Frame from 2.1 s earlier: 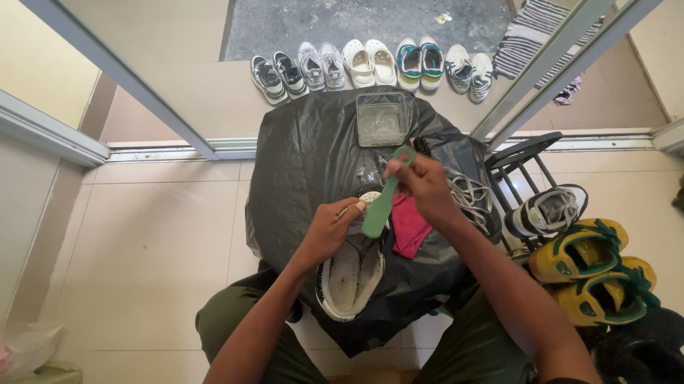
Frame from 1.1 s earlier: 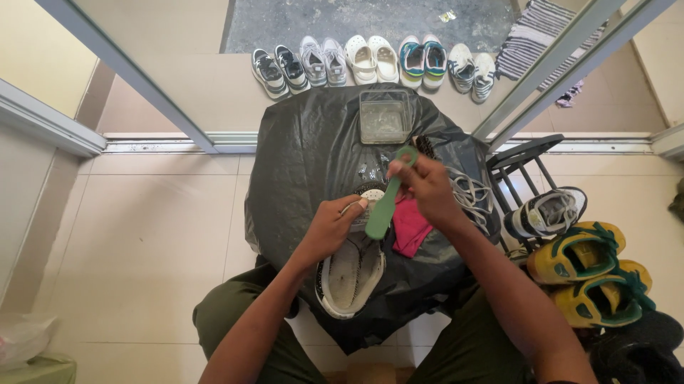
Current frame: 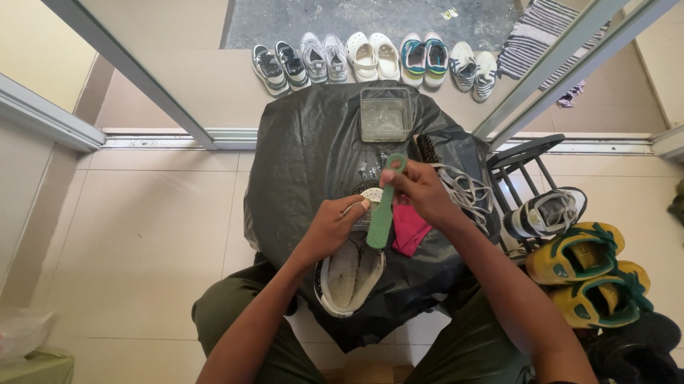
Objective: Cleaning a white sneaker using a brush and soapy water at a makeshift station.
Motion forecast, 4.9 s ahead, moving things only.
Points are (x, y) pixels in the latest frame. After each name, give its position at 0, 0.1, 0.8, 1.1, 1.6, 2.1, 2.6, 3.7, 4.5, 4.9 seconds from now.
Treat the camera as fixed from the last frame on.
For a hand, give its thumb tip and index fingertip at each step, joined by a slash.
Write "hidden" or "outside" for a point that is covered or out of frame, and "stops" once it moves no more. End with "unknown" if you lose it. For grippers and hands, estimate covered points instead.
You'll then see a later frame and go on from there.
green cleaning brush: (386, 203) (389, 194) (385, 205) (398, 180) (389, 197) (383, 207) (392, 190) (386, 203) stops
right hand: (384, 172)/(384, 181) (390, 164)/(389, 174) (384, 175)/(384, 187) (410, 150)/(402, 162) (391, 167)/(391, 176) (380, 180)/(382, 189) (398, 162)/(395, 173) (386, 175)/(386, 185) stops

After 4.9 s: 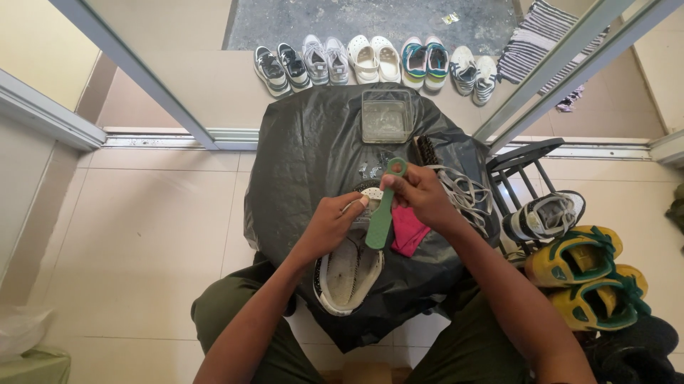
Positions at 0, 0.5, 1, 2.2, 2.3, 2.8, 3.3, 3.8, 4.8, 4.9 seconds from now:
green cleaning brush: (385, 205) (391, 194) (402, 182) (394, 190) (388, 202) (392, 191) (400, 183) (400, 184) (387, 198) (399, 182)
right hand: (385, 177)/(385, 187) (395, 168)/(393, 177) (413, 151)/(404, 162) (399, 159)/(393, 172) (386, 173)/(385, 183) (399, 162)/(395, 172) (409, 151)/(401, 161) (412, 153)/(405, 164) (388, 170)/(386, 178) (409, 152)/(401, 162)

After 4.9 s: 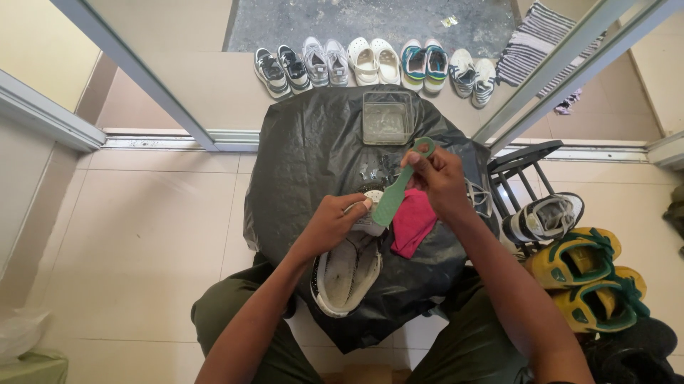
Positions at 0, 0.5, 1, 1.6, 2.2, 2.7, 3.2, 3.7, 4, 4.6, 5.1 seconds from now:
green cleaning brush: (401, 183) (391, 195) (387, 203) (400, 184) (431, 129) (418, 115) (409, 122) (425, 121) (429, 122) (433, 122) (417, 169)
left hand: (368, 201)/(374, 204) (367, 199)/(373, 207) (364, 196)/(371, 206) (365, 200)/(373, 209) (367, 202)/(374, 205) (367, 206)/(376, 210) (368, 204)/(378, 208) (371, 209)/(376, 210) (357, 200)/(366, 206) (354, 234)/(361, 214) (342, 202)/(348, 212)
right hand: (412, 154)/(403, 163) (397, 165)/(391, 177) (386, 175)/(384, 184) (407, 155)/(400, 165) (451, 121)/(446, 124) (424, 113)/(423, 111) (409, 121)/(412, 120) (434, 110)/(428, 116) (445, 114)/(434, 116) (446, 118)/(440, 118) (440, 141)/(419, 152)

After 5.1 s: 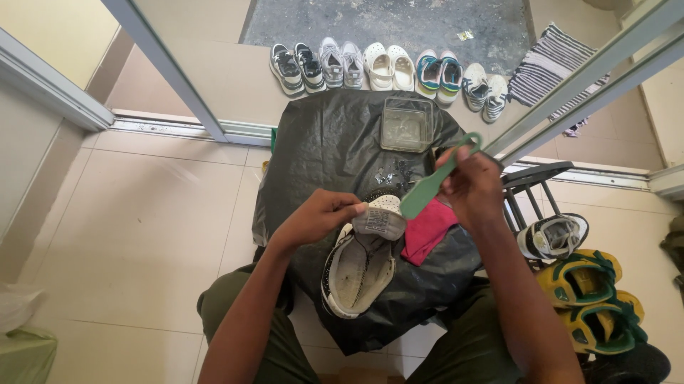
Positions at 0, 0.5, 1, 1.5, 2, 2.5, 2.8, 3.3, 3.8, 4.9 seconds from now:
green cleaning brush: (438, 177) (409, 190) (386, 209) (406, 187) (402, 205) (406, 201) (407, 197) (409, 195) (415, 189) (414, 183)
left hand: (363, 205)/(367, 215) (366, 202)/(371, 213) (368, 203)/(373, 212) (370, 205)/(379, 212) (365, 205)/(376, 209) (369, 206)/(380, 210) (369, 207)/(380, 210) (370, 209)/(381, 214) (368, 210)/(378, 215) (386, 230)/(392, 223)
right hand: (465, 151)/(441, 160) (423, 166)/(407, 177) (388, 180)/(384, 198) (421, 161)/(408, 174) (402, 176)/(402, 199) (411, 172)/(401, 190) (409, 167)/(404, 186) (410, 164)/(406, 182) (425, 159)/(414, 175) (426, 154)/(413, 171)

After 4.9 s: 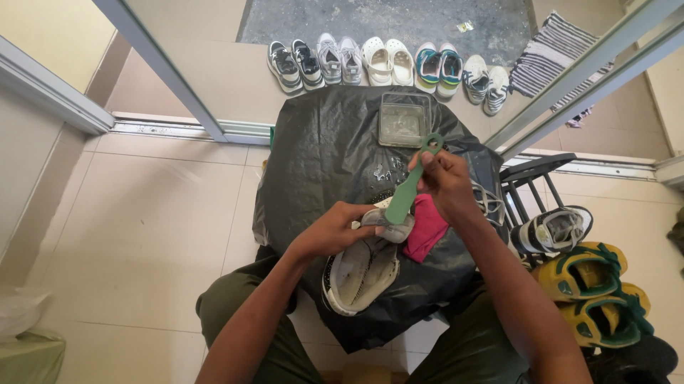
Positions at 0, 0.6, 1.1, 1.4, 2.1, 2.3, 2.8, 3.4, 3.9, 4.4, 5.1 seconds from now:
green cleaning brush: (413, 180) (400, 202) (416, 184) (415, 183) (396, 206) (405, 194) (394, 209) (415, 188) (396, 212) (411, 186) (415, 183)
left hand: (384, 227)/(390, 221) (381, 227)/(389, 220) (379, 231)/(386, 222) (377, 230)/(389, 218) (372, 229)/(386, 221) (370, 220)/(385, 220) (368, 221)/(385, 214) stops
right hand: (424, 151)/(411, 168) (398, 177)/(400, 197) (427, 157)/(414, 174) (424, 162)/(410, 177) (402, 181)/(399, 201) (418, 171)/(405, 187) (399, 188)/(390, 203) (430, 165)/(415, 182) (396, 188)/(396, 205) (428, 161)/(416, 177) (433, 161)/(414, 173)

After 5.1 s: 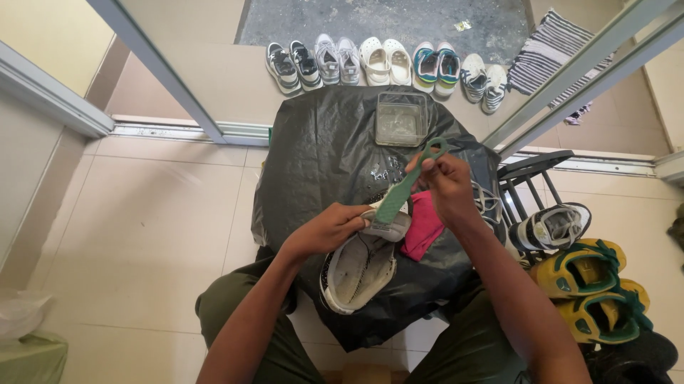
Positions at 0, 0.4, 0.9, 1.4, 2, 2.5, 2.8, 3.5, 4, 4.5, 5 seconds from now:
green cleaning brush: (409, 181) (409, 183) (392, 206) (398, 194) (389, 210) (403, 192) (400, 198) (392, 212) (418, 176) (403, 197) (400, 195)
right hand: (426, 158)/(408, 171) (424, 160)/(405, 174) (394, 185)/(392, 202) (410, 174)/(401, 185) (390, 189)/(387, 202) (414, 169)/(409, 184) (405, 177)/(402, 194) (390, 192)/(391, 205) (438, 155)/(421, 165) (408, 168)/(406, 188) (406, 171)/(401, 186)

